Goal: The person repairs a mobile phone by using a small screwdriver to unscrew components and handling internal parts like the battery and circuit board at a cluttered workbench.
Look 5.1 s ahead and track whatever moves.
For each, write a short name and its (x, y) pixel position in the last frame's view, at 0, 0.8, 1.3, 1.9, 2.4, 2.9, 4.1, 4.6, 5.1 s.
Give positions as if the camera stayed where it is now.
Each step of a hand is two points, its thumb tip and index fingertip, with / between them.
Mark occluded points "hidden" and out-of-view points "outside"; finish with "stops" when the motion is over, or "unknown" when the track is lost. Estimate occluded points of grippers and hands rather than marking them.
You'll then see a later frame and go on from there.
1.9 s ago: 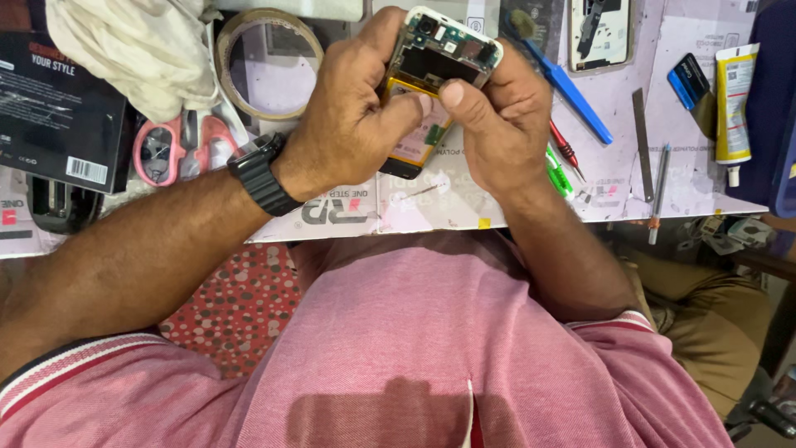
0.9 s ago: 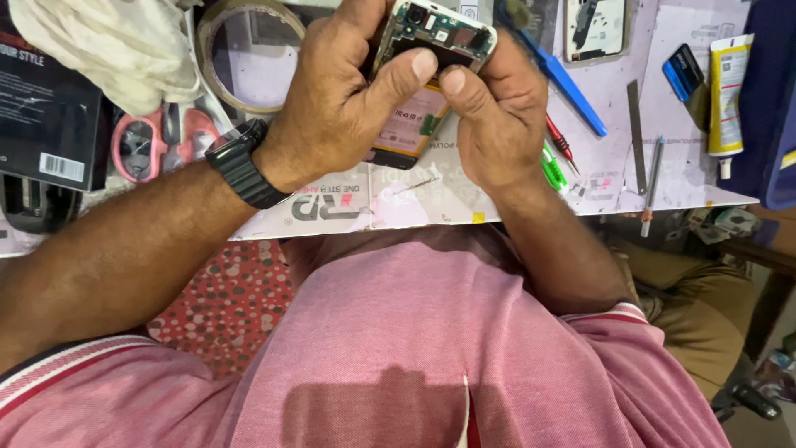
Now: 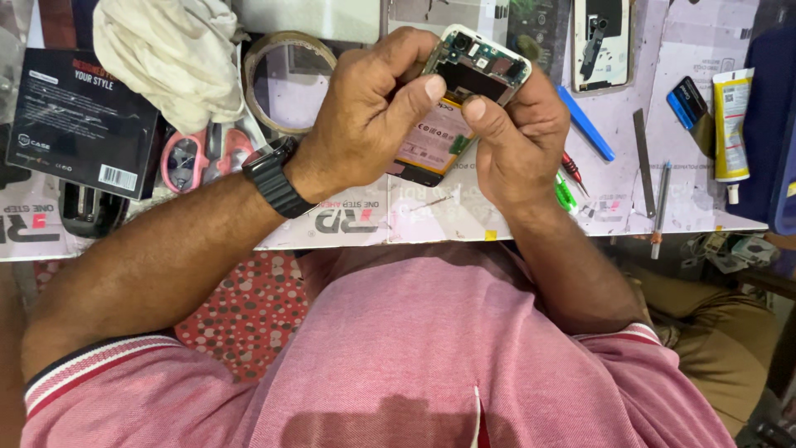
opened smartphone with yellow-edged battery: (456, 106) (433, 111) (435, 109) (431, 109) (434, 120) (427, 121) (427, 123) (428, 124) (419, 129)
left hand: (441, 83)/(445, 57) (435, 64)/(438, 46) (443, 66)/(439, 39) (438, 77)/(429, 57) (442, 115)/(440, 70) (438, 109)/(437, 69) (440, 107)/(431, 70) (439, 108)/(435, 72) (424, 104)/(428, 62)
right hand: (476, 106)/(480, 83) (463, 102)/(455, 88) (466, 99)/(460, 68) (465, 117)/(455, 79) (469, 112)/(459, 87) (463, 115)/(451, 89) (457, 114)/(447, 88) (453, 115)/(449, 89) (488, 105)/(497, 72)

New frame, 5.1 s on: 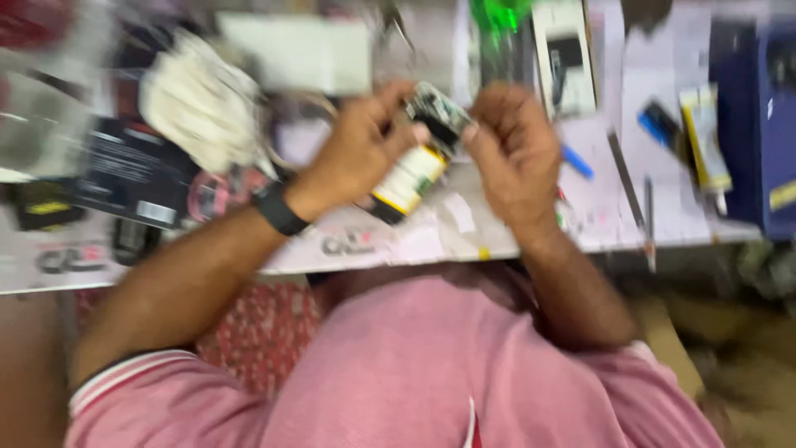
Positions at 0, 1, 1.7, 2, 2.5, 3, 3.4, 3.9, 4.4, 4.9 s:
opened smartphone with yellow-edged battery: (418, 152) (415, 173) (426, 170) (430, 161) (429, 169) (428, 169) (426, 172) (412, 180) (412, 180) (419, 179)
black motherboard cover plate: (557, 77) (557, 77) (557, 77) (557, 77) (566, 83) (568, 72) (538, 96) (485, 136) (444, 151) (453, 151)
left hand: (423, 132)/(425, 98) (427, 144)/(429, 127) (431, 149)/(425, 131) (437, 195)/(434, 122) (437, 197)/(431, 129) (437, 199)/(429, 130) (437, 200)/(428, 133) (431, 151)/(429, 116) (435, 131)/(432, 115) (439, 207)/(412, 143)
right hand: (477, 130)/(482, 101) (490, 164)/(495, 146) (609, 108)/(617, 91) (572, 93)/(589, 74) (569, 74)/(587, 62) (578, 76)/(588, 69) (601, 71)/(615, 76) (497, 127)/(496, 116) (451, 148)/(448, 126) (461, 147)/(461, 136)

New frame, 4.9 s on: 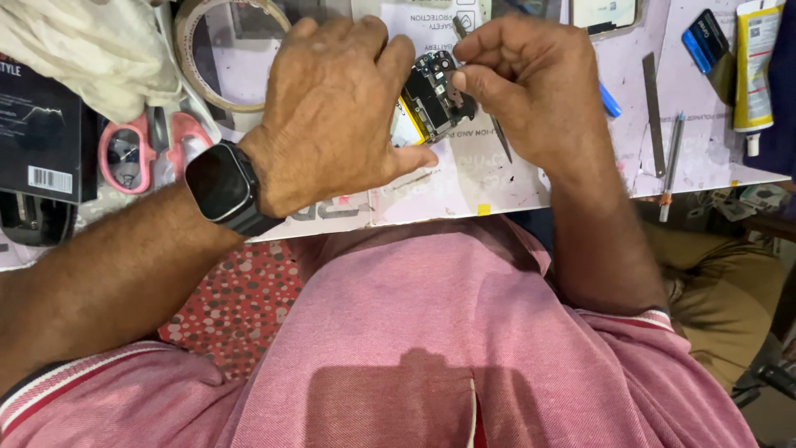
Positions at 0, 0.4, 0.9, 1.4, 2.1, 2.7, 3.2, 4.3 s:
opened smartphone with yellow-edged battery: (404, 122) (408, 119) (403, 115) (403, 143) (392, 144) (390, 144) (389, 144) (386, 138)
black motherboard cover plate: (453, 85) (460, 82) (473, 84) (482, 106) (454, 108) (444, 105) stops
left hand: (430, 159)/(395, 70) (422, 153)/(390, 71) (411, 145)/(386, 68) (420, 132)/(420, 103) (417, 114)/(412, 108) (424, 106)/(410, 101) (419, 103)/(412, 104) (428, 85)/(416, 89)
right hand: (459, 75)/(459, 59) (462, 69)/(464, 56) (474, 72)/(479, 53) (493, 101)/(495, 74) (459, 99)/(463, 90) (461, 98)/(462, 81) (456, 97)/(461, 91) (453, 119)/(447, 91)

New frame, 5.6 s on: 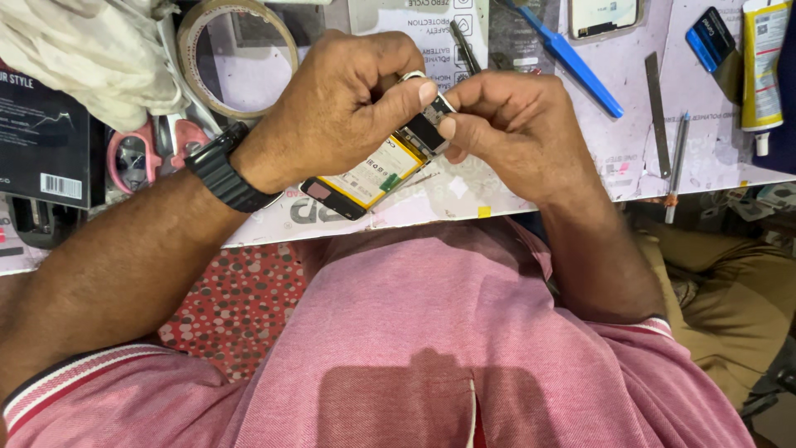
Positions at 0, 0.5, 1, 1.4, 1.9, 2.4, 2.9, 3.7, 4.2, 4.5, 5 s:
opened smartphone with yellow-edged battery: (379, 149) (383, 142) (382, 153) (385, 138) (391, 134) (382, 138) (410, 107) (413, 111) (415, 112) (412, 115) (421, 106)
black motherboard cover plate: (430, 112) (427, 106) (430, 114) (431, 103) (439, 102) (432, 101) (434, 96) (433, 110) (435, 107) (435, 107) (444, 95)
left hand: (434, 89)/(410, 98) (408, 52)/(410, 91) (429, 90)/(411, 102) (432, 94)/(416, 88) (432, 89)/(410, 87) (433, 89)/(418, 86) (449, 155)/(418, 67) (424, 157)/(410, 89) (422, 160)/(425, 78) (424, 167)/(425, 75) (429, 148)/(438, 28)
right hand: (446, 119)/(441, 115) (446, 118)/(444, 117) (443, 125)/(445, 126) (452, 124)/(443, 113) (478, 143)/(438, 103) (452, 116)/(435, 121) (455, 102)/(443, 109) (522, 80)/(532, 67) (460, 95)/(468, 80) (470, 91)/(479, 78) (446, 116)/(464, 69)

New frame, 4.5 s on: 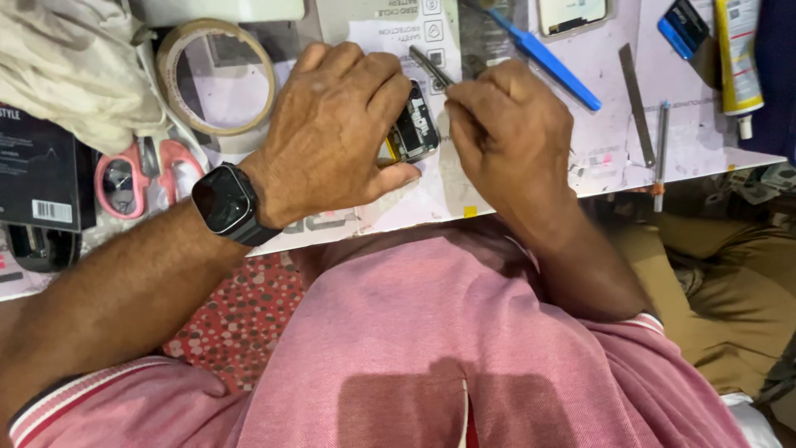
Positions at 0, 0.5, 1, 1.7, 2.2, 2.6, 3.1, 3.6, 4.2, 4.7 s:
opened smartphone with yellow-edged battery: (396, 127) (403, 120) (386, 141) (380, 148) (386, 156) (385, 144) (376, 138) (381, 123) (381, 125) (394, 107)
black motherboard cover plate: (418, 118) (424, 107) (430, 122) (421, 107) (431, 119) (422, 100) (411, 89) (414, 75) (411, 80) (443, 44)
left hand: (412, 176)/(406, 88) (413, 159)/(411, 48) (421, 104)/(411, 100) (399, 82)/(401, 92) (412, 96)/(403, 95) (403, 79)/(395, 85) (397, 69)/(390, 75) (376, 44)/(387, 59) (375, 47)/(393, 52) (370, 38)/(398, 67)
right hand: (451, 101)/(459, 88) (428, 126)/(444, 80) (438, 134)/(435, 121) (426, 95)/(429, 102) (424, 74)/(452, 112) (434, 81)/(430, 100) (429, 95)/(413, 96) (427, 140)/(423, 71) (428, 137)/(430, 61) (467, 44)/(445, 46)

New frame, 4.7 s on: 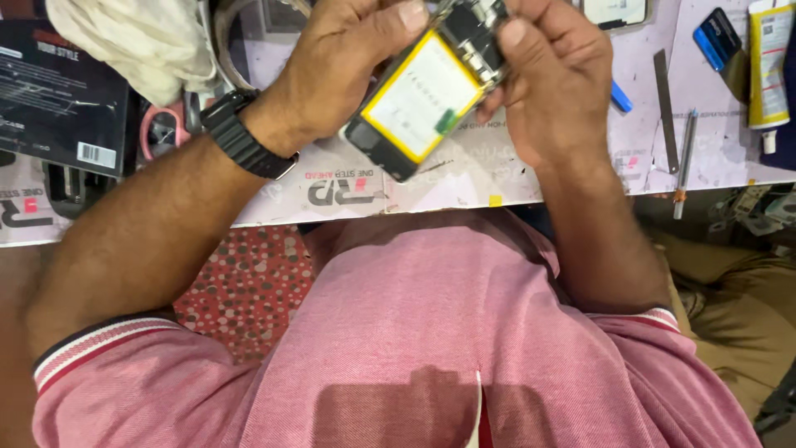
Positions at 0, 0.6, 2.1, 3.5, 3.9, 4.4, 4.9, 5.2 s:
opened smartphone with yellow-edged battery: (429, 85) (451, 84) (400, 130) (430, 110) (435, 105) stops
black motherboard cover plate: (483, 25) (493, 24) (449, 92) (459, 95) stops
left hand: (415, 13)/(437, 46) (401, 66)/(453, 34) (444, 62)/(433, 76) (435, 148)/(449, 72) (429, 148)/(449, 72) (431, 148)/(445, 77) stops
right hand: (505, 27)/(482, 30) (522, 30)/(500, 36) (458, 88)/(458, 92) (465, 88)/(458, 93) (504, 88)/(512, 72) (514, 79)/(523, 64) (585, 47)/(590, 33) (598, 40)/(606, 22)

